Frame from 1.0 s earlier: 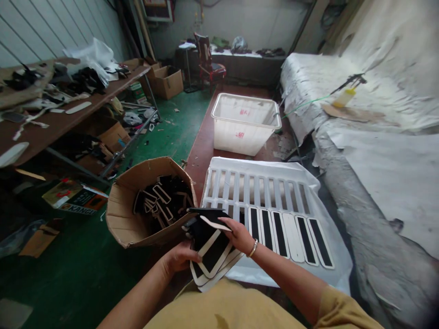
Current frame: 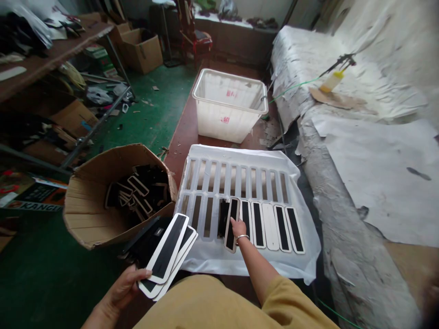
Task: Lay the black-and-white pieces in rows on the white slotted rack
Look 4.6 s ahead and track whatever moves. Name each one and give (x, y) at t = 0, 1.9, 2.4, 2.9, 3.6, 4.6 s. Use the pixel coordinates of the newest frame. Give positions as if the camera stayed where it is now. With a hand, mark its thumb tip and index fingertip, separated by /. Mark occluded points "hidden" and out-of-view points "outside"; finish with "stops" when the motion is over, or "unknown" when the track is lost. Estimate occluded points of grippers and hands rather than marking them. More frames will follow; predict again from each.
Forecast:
black-and-white piece: (232, 225) hidden (222, 218) stops
black-and-white piece: (169, 247) (172, 248) hidden hidden (172, 236) (214, 214)

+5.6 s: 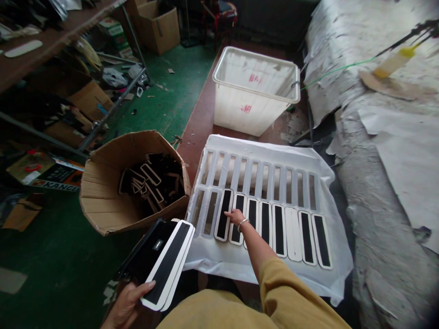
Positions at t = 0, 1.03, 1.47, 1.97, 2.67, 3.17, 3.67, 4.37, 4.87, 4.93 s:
black-and-white piece: (169, 263) (170, 262) (168, 264) (172, 258) (173, 238) (191, 233) (193, 230) (215, 215) (214, 221) (214, 222)
left hand: (158, 281)/(161, 281) (160, 277)/(165, 275) (158, 280)/(163, 279) (159, 277)/(165, 269) (163, 259)/(168, 255) (171, 258)/(170, 248) unknown
right hand: (225, 211)/(226, 215) (224, 212)/(226, 213) (226, 202)/(227, 202) unknown

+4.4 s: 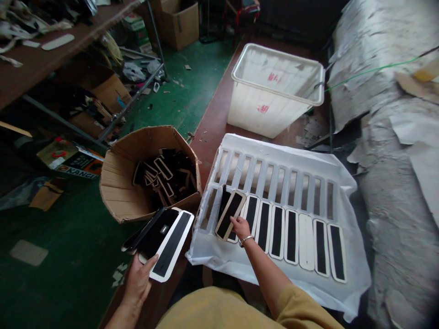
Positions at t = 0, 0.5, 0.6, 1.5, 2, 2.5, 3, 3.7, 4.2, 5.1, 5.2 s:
black-and-white piece: (230, 215) (227, 221) (227, 222) (222, 210) (221, 211) (221, 211) (221, 210) stops
black-and-white piece: (171, 244) (167, 244) (168, 245) (170, 245) (170, 247) (167, 248) (169, 246) (172, 246) (174, 243) (180, 240) (180, 241)
left hand: (160, 253)/(149, 241) (155, 253)/(146, 244) (155, 252)/(146, 243) (157, 253)/(149, 246) (158, 253)/(149, 245) (155, 254)/(147, 245) (157, 252)/(149, 244) (161, 251)/(153, 242) (164, 249)/(156, 241) (170, 244)/(160, 235) (169, 245)/(160, 236)

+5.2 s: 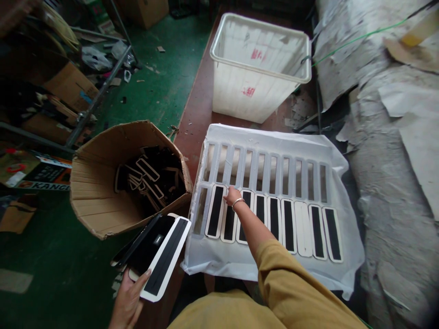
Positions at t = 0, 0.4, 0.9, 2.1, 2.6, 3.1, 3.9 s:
black-and-white piece: (167, 257) (168, 259) (169, 259) (169, 262) (170, 256) (187, 242) (203, 225)
black-and-white piece: hidden hidden hidden hidden hidden (150, 266) (141, 261)
left hand: (152, 267)/(143, 255) (155, 269)/(144, 257) (157, 270)/(146, 259) (155, 277)/(142, 266) (150, 273)/(140, 260) (134, 271)/(134, 265) (123, 281)/(120, 273)
right hand: (222, 199)/(225, 192) (221, 189)/(222, 187) (222, 189)/(225, 189) (222, 191)/(222, 182) (190, 214)/(190, 214) (198, 229)/(198, 228) (207, 219)/(209, 220)

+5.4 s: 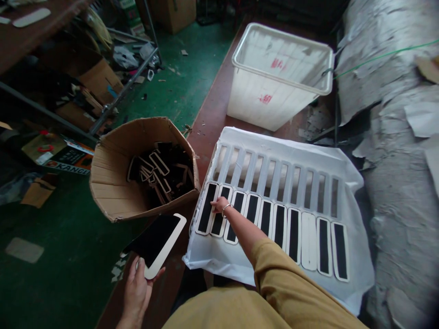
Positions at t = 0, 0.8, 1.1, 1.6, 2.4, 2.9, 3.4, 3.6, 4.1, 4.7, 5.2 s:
black-and-white piece: (161, 244) (164, 242) (162, 243) (164, 239) (163, 237) (165, 241) (163, 245) (162, 248) (181, 243) (228, 215) (234, 197)
left hand: (144, 258)/(141, 251) (146, 257)/(144, 250) (145, 258)/(141, 252) (147, 253)/(143, 247) (146, 252)/(142, 246) (149, 257)/(145, 250) (146, 264)/(140, 257) (144, 269)/(137, 261) (166, 271)/(159, 259) (229, 246)/(226, 234) (225, 221)/(220, 208)
right hand: (211, 201)/(212, 203) (209, 201)/(212, 205) (211, 202)/(214, 205) (206, 206)/(213, 209) (207, 209)/(216, 210) (214, 210)/(215, 208) (214, 205)/(214, 203) (218, 205)/(217, 195) (221, 220)/(220, 221) (234, 213)/(230, 210) (244, 195)/(234, 196)

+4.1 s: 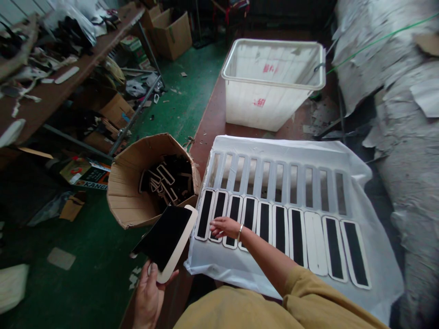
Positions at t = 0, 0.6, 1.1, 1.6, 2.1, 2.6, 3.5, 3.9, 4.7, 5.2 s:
black-and-white piece: (171, 240) (212, 214) (217, 198) (204, 184) (209, 186) (225, 173) (227, 166) (225, 165) (217, 168) (215, 169)
left hand: (156, 263)/(152, 254) (212, 241)/(212, 232) (209, 219)/(206, 208) (199, 207)/(201, 204) (198, 194)/(198, 191) (188, 174)/(193, 176) (207, 184)/(210, 176) (204, 180)/(208, 174) (210, 170)/(210, 172) (204, 176)/(205, 175)
right hand: (211, 220)/(211, 221) (216, 211)/(216, 210) (224, 194)/(217, 196) (208, 193)/(212, 192) (225, 190)/(224, 180) (231, 182)/(236, 165) (220, 163)/(235, 156) (218, 164)/(232, 156) (210, 166)/(224, 160) (212, 166)/(223, 160)

